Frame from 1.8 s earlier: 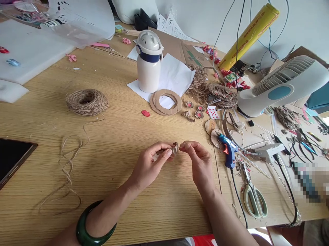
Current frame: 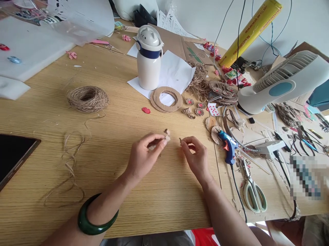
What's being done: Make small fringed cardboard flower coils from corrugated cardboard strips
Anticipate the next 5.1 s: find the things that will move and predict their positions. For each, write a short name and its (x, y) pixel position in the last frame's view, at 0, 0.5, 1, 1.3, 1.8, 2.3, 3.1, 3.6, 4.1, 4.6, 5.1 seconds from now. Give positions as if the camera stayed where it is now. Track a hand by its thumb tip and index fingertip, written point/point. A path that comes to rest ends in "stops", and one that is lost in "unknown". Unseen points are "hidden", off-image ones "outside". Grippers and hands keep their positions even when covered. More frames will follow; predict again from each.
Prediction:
corrugated cardboard strip: (164, 137) (149, 128) (148, 129) (155, 133) (166, 142) (169, 143) (169, 144) (168, 142) (172, 144) (170, 141) (168, 141)
left hand: (167, 140)/(167, 141) (154, 128)/(154, 129) (153, 127)/(154, 130) (158, 133)/(158, 134) (170, 144)/(170, 144) (169, 143)/(172, 144) (172, 143)/(172, 147) (171, 145)/(174, 146) (173, 146)/(175, 150) (172, 143)/(174, 143) (171, 145)/(174, 144)
right hand: (182, 142)/(181, 146) (169, 154)/(160, 156) (168, 173)/(160, 159) (230, 178)/(226, 170) (213, 158)/(209, 149) (173, 144)/(173, 142) (190, 145)/(184, 152) (175, 145)/(172, 145) (180, 140)/(179, 146) (175, 144)/(174, 143) (173, 146)/(171, 144)

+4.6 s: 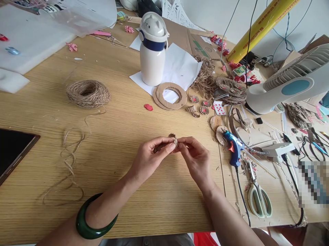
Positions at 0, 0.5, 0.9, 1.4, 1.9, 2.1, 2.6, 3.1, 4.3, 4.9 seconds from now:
corrugated cardboard strip: (173, 141) (171, 141) (175, 143) (174, 141) (172, 143) (175, 143) (176, 141) (175, 143) (175, 144) (179, 150)
left hand: (175, 144)/(177, 143) (174, 145)/(177, 144) (174, 144)/(176, 145) (174, 144)/(176, 144) (175, 148)/(180, 145) (175, 146)/(178, 145) (172, 142)/(175, 144) (176, 146)/(176, 146) (168, 142)/(173, 143) (175, 144)/(174, 133)
right hand: (178, 145)/(177, 143) (176, 146)/(174, 145) (186, 138)/(184, 142) (180, 144)/(179, 141) (180, 145)/(175, 146) (184, 140)/(183, 143) (189, 145)/(184, 147) (178, 146)/(176, 146) (188, 138)/(186, 139) (181, 142)/(181, 133)

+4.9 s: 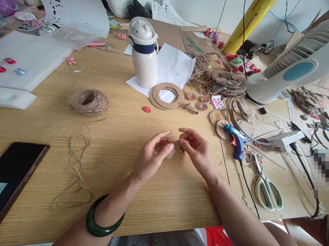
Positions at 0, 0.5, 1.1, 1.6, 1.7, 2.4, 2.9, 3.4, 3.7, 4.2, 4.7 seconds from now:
corrugated cardboard strip: (175, 147) (171, 173) stops
left hand: (173, 142)/(172, 132) (173, 143)/(171, 137) (161, 138)/(166, 140) (165, 138)/(167, 137) (166, 140)/(170, 136) (154, 134)/(157, 144) (172, 144)/(175, 146) (168, 141)/(168, 149) (163, 137)/(162, 151) (175, 144)/(169, 149) (229, 164)/(231, 165)
right hand: (179, 139)/(179, 131) (190, 131)/(179, 133) (184, 139)/(173, 132) (183, 137)/(173, 137) (182, 138)/(171, 139) (177, 141)/(172, 143) (174, 143)/(175, 148) (172, 145)/(172, 152) (181, 140)/(179, 143) (192, 129)/(191, 135) (256, 138)/(251, 138)

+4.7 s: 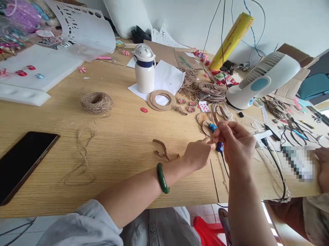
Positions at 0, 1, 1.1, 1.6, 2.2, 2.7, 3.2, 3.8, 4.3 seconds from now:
left hand: (210, 151)/(212, 152) (198, 150)/(195, 156) (198, 150)/(196, 156) (194, 152)/(196, 155) (192, 149)/(191, 153) (191, 153)/(191, 155) (187, 146)/(185, 155) (195, 147)/(197, 148) (192, 145)/(192, 149)
right hand: (219, 123)/(218, 124) (194, 153)/(196, 163) (196, 153)/(196, 164) (194, 150)/(196, 160) (195, 151)/(195, 160) (192, 152)/(194, 160) (198, 145)/(196, 152) (207, 145)/(208, 140) (200, 145)/(198, 148)

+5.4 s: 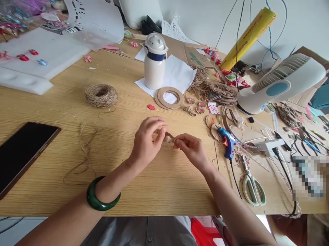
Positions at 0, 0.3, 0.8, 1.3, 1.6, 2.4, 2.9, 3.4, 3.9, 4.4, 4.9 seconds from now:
corrugated cardboard strip: (170, 138) (167, 130) (167, 131) (171, 131) (171, 131) (170, 133) (169, 137) (170, 140) (169, 138) (169, 134) (169, 135)
left hand: (165, 129)/(170, 127) (169, 135)/(168, 130) (167, 136)/(167, 137) (170, 137)/(170, 136) (169, 135)/(169, 139) (171, 138)/(172, 138) (170, 141)/(171, 142) (168, 143)/(170, 145) (169, 141)/(170, 143) (171, 138)/(169, 139) (168, 137)/(169, 140)
right hand: (175, 141)/(174, 144) (172, 134)/(171, 136) (172, 138)/(170, 139) (171, 139)/(171, 139) (173, 139)/(170, 140) (174, 137)/(173, 139) (172, 139)/(172, 142) (175, 141)/(171, 144) (173, 139)/(172, 142) (170, 141)/(171, 142) (169, 141)/(171, 143)

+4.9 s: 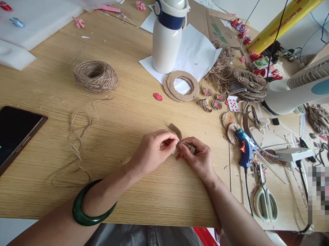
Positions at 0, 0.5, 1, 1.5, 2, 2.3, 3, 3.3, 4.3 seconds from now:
left hand: (177, 140)/(179, 143) (179, 142)/(179, 145) (180, 141)/(180, 143) (179, 142)/(177, 145) (177, 141)/(183, 137) (177, 141)/(184, 138) (177, 140)/(180, 144) (174, 135)/(176, 141) (178, 143)/(177, 145)
right hand: (178, 145)/(179, 146) (182, 144)/(179, 145) (182, 143)/(180, 145) (182, 143)/(181, 144) (183, 140)/(181, 143) (186, 139)/(183, 143) (188, 138)/(186, 141) (191, 136)/(188, 140) (214, 144)/(210, 136)

